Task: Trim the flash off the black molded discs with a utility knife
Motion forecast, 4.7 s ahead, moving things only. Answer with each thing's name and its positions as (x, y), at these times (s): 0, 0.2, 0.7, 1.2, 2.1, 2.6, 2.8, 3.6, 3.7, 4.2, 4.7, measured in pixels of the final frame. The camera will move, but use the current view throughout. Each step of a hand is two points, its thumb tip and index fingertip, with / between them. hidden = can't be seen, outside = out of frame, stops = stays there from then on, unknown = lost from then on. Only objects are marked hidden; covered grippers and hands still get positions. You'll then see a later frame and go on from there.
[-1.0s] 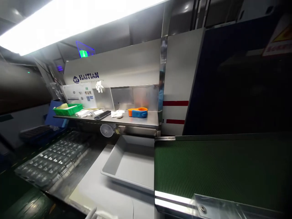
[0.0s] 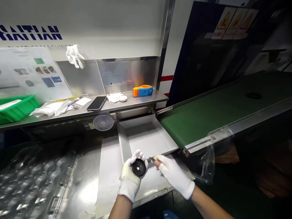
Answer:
black molded disc: (138, 168) (139, 165) (167, 178) (167, 176) (169, 177) (167, 175) (166, 176) (165, 176) (165, 175) (166, 179) (168, 177)
metal utility knife: (152, 159) (153, 170) (172, 176) (175, 183) (175, 177) (174, 180) (173, 177) (171, 178) (170, 182) (172, 182) (175, 179)
left hand: (137, 157)/(138, 151) (138, 153)/(139, 150) (161, 162)/(161, 158) (162, 166)/(161, 156) (164, 162)/(162, 159) (162, 164)/(162, 155) (161, 160)/(161, 158) (160, 162)/(158, 159) (160, 162)/(157, 159) (161, 163)/(161, 160) (163, 164)/(163, 160)
right hand: (155, 159)/(157, 166) (157, 170)/(159, 178) (175, 178)/(175, 186) (176, 184)/(173, 189) (177, 181)/(176, 187) (176, 181)/(172, 183) (176, 179)/(174, 183) (173, 181)/(173, 186) (172, 184)/(171, 188) (174, 183)/(171, 185) (177, 182)/(173, 183)

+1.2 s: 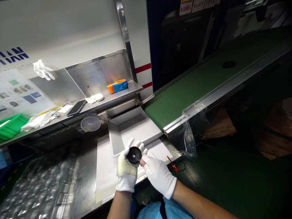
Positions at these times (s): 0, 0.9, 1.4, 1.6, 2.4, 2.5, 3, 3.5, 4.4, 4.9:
black molded disc: (134, 155) (135, 155) (135, 155) (133, 155) (132, 155) (132, 155) (134, 158) (136, 156) (114, 168) (110, 174)
metal utility knife: (142, 159) (144, 155) (142, 158) (143, 155) (140, 157) (140, 160) (143, 160) (145, 157) (121, 175) (119, 181)
left hand: (129, 148)/(131, 140) (131, 144)/(130, 142) (130, 147)/(131, 140) (129, 144)/(129, 142) (128, 145)/(127, 143) (128, 145)/(127, 143) (131, 146)/(131, 144) (132, 147)/(133, 143) (112, 157)/(115, 150) (109, 162)/(112, 155)
right hand: (141, 160)/(142, 165) (144, 158)/(145, 162) (142, 158)/(141, 160) (143, 156)/(144, 161) (142, 158)/(143, 163) (141, 161)/(141, 165) (143, 160)/(143, 162) (145, 159)/(145, 161) (121, 176)/(122, 180) (118, 183)/(120, 187)

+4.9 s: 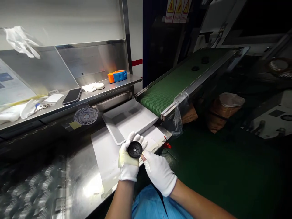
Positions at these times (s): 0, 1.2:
black molded disc: (135, 150) (156, 149)
metal utility knife: (142, 155) (171, 155)
left hand: (131, 141)/(132, 135) (154, 135)/(156, 132)
right hand: (143, 155)/(143, 160) (175, 155)/(173, 158)

